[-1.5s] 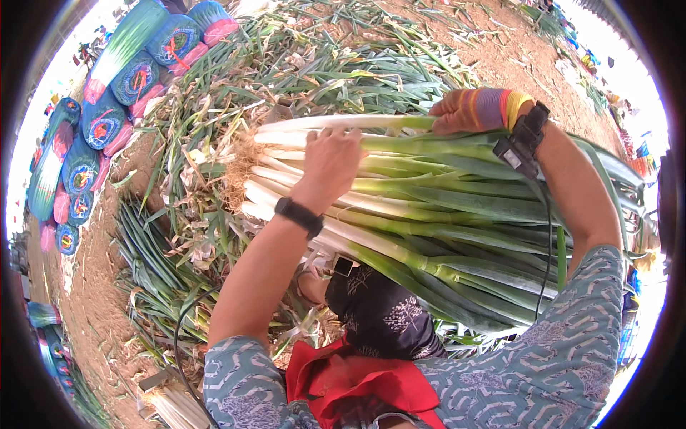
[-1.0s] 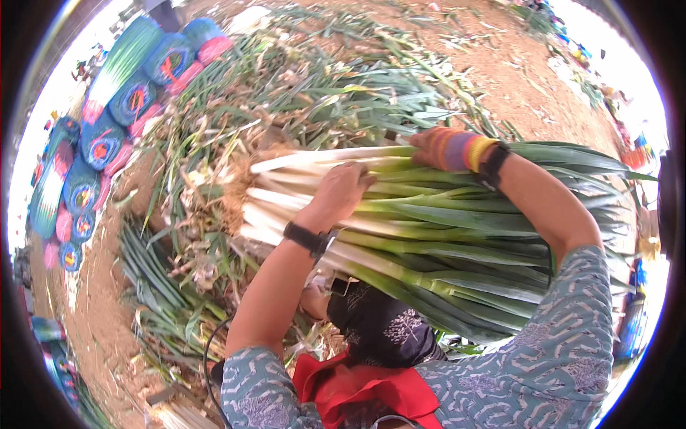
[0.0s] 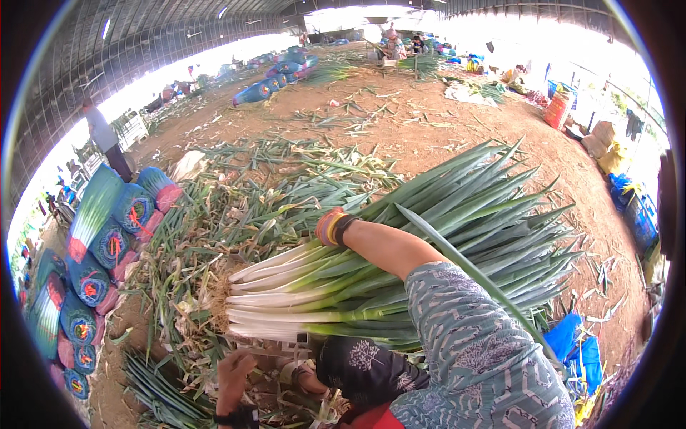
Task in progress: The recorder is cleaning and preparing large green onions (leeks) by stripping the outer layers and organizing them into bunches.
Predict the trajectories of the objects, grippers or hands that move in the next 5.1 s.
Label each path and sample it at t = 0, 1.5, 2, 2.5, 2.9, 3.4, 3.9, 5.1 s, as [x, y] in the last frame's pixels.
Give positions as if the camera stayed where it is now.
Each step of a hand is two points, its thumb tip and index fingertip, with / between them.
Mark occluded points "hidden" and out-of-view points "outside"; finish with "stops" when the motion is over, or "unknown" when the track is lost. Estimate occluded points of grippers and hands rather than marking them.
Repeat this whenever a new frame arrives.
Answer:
large green onion: hidden [236, 406] outside outside outside outside outside outside
left hand: [252, 360]/[252, 357] outside outside outside outside outside outside outside
right hand: [328, 241]/[322, 237] [272, 422]/[274, 414] outside outside outside outside outside outside

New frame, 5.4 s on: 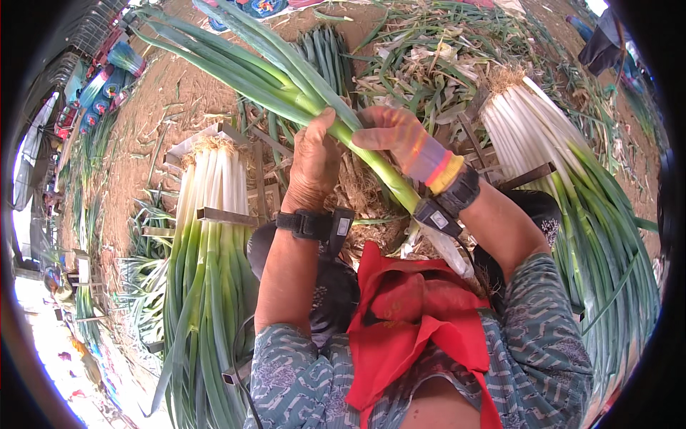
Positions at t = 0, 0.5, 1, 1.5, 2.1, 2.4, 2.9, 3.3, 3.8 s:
large green onion: [338, 127] [345, 150] [288, 159] [283, 171] [300, 168] [298, 144] [300, 133] [300, 172] [249, 176]
left hand: [324, 112]/[339, 103] [337, 118]/[341, 120] [254, 124]/[259, 132] [235, 141]/[249, 149] [270, 136]/[285, 148] [268, 127]/[299, 130] [277, 116]/[293, 119] [275, 124]/[275, 123] [206, 156]/[213, 156]
right hand: [355, 145]/[353, 133] [359, 165]/[355, 148] [460, 196]/[458, 186] [363, 228]/[372, 192] [352, 206]/[357, 185] [351, 181]/[351, 168] [304, 128]/[299, 115] [282, 167]/[281, 151] [451, 175]/[455, 163]

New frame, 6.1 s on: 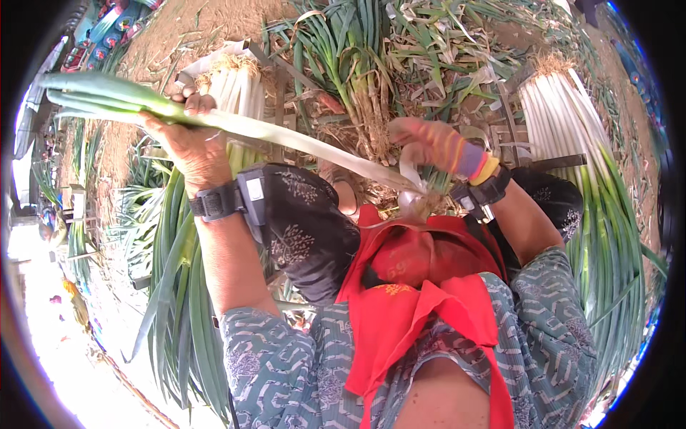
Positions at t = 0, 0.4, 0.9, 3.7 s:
large green onion: [220, 120] [245, 137] [258, 113] [229, 137]
left hand: [137, 117]/[176, 100] [176, 110]/[200, 116] [185, 80]/[208, 97] [174, 118]/[190, 116]
right hand: [407, 144]/[394, 138] [404, 212]/[391, 203] [463, 175]/[436, 171] outside

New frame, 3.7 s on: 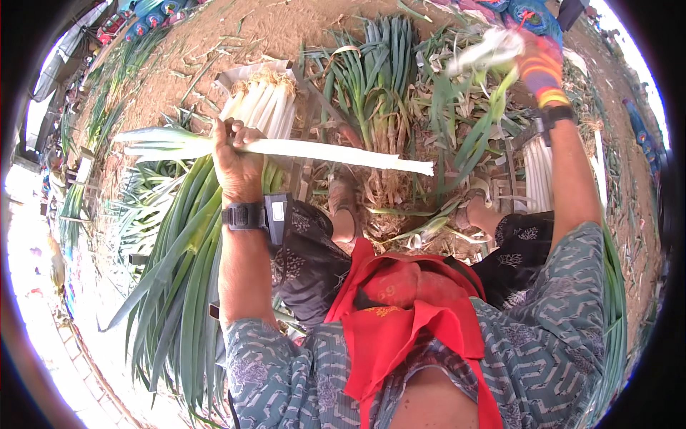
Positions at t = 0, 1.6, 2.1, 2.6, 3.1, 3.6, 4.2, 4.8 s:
large green onion: [263, 146] [413, 173] [371, 226] [55, 286] hidden hidden hidden hidden
large green onion: hidden hidden hidden hidden hidden [400, 128] [404, 98] [405, 124]
torn green leaf tips: hidden hidden [360, 74] [394, 131] [491, 57] hidden hidden hidden
left hand: [216, 115]/[231, 118] [399, 236]/[394, 230] [357, 292]/[362, 293] [76, 363]/[73, 346] [312, 81]/[326, 82] [364, 87]/[372, 92] [374, 93]/[380, 96] [396, 93]/[401, 96]
right hand: [517, 59]/[521, 43] [471, 72]/[442, 68] [448, 94]/[448, 85] [411, 164]/[412, 154] [487, 113]/[485, 113] [394, 152]/[401, 157] [411, 145]/[402, 144] [422, 223]/[419, 221]

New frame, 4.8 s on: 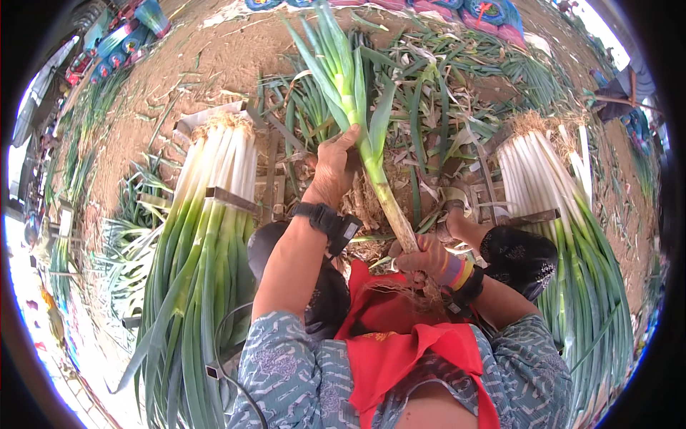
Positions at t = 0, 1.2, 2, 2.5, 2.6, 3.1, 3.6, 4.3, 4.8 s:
large green onion: [370, 159] [293, 160] [310, 168] [315, 165] [317, 165] [307, 163] [316, 176] [335, 160] [344, 157]
left hand: [357, 127]/[363, 127] [283, 150]/[287, 142] [303, 145]/[306, 142] [310, 146]/[312, 146] [316, 146]/[316, 146] [306, 144]/[313, 139] [316, 152]/[328, 134] [340, 151]/[336, 144] [387, 212]/[385, 204]
right hand: [399, 257]/[396, 255] [416, 208]/[418, 190] [356, 214]/[364, 214] [358, 203]/[357, 201] [366, 198]/[363, 198] [348, 193]/[346, 194] [356, 204]/[360, 199] [366, 236]/[370, 223] [376, 236]/[374, 223]

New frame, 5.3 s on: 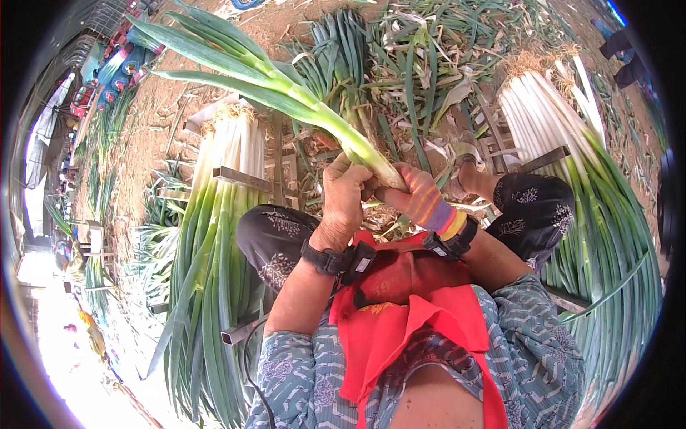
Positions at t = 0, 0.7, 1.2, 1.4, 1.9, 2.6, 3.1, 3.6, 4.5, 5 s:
large green onion: [334, 127] [321, 140] [333, 184] [336, 197] [296, 181] [302, 179] [296, 186] [262, 185] [245, 208] [250, 215]
left hand: [367, 169]/[373, 160] [321, 167]/[314, 156] [343, 191]/[341, 164] [348, 207]/[345, 175] [303, 180]/[297, 157] [312, 181]/[298, 157] [296, 184]/[280, 161] [262, 185]/[245, 167] [203, 188]/[218, 194] [212, 196]/[226, 204]
right hand: [378, 194]/[380, 172] [393, 192]/[401, 155] [350, 152]/[341, 112] [306, 164]/[294, 147] [400, 180]/[395, 171] [379, 161]/[383, 159] [343, 202]/[343, 187] [445, 134]/[446, 135] [371, 231]/[379, 225] [379, 240]/[387, 248]

